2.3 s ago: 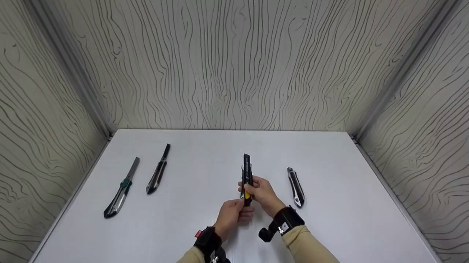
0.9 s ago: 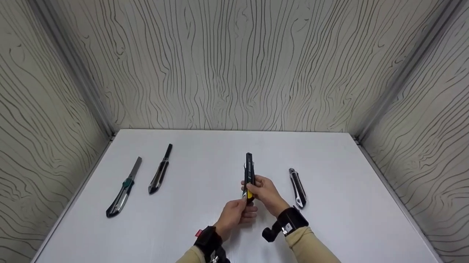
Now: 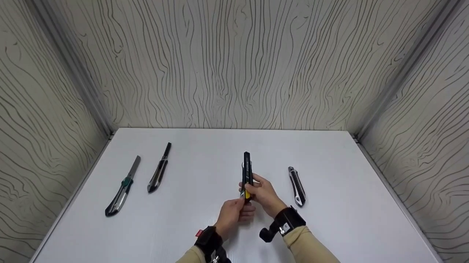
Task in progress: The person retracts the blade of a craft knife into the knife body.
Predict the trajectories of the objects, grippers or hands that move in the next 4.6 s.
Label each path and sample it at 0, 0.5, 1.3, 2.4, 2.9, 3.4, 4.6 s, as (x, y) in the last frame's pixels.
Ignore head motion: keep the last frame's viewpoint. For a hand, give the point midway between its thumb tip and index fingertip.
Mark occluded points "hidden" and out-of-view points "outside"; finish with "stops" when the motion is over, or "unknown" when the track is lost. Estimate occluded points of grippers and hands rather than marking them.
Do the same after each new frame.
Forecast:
black craft knife with yellow slider: (248, 179) (247, 179) (250, 184) (278, 187) (279, 188) (280, 189) (283, 189)
left hand: (253, 207) (254, 207) (257, 210) (246, 211) (245, 211) (246, 212) (208, 199)
right hand: (252, 185) (251, 187) (254, 192) (283, 196) (284, 196) (288, 199) (252, 192)

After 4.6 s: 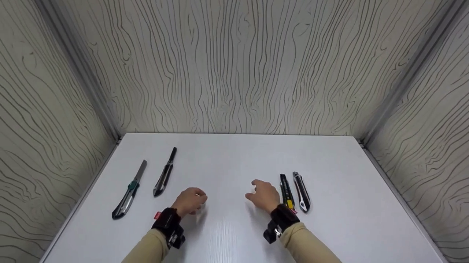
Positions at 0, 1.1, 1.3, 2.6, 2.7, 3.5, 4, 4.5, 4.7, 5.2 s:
silver and black craft knife: (163, 179) (164, 175) (165, 175) (180, 175) (185, 175) (237, 185) (252, 190) (251, 194) (253, 197) (255, 198)
left hand: (212, 203) (167, 197) (167, 197) (181, 195) (187, 194) (238, 205) (253, 211) (253, 217) (254, 218) (257, 219)
right hand: (255, 196) (229, 204) (231, 204) (237, 206) (238, 205) (259, 195) (263, 188) (258, 191) stops

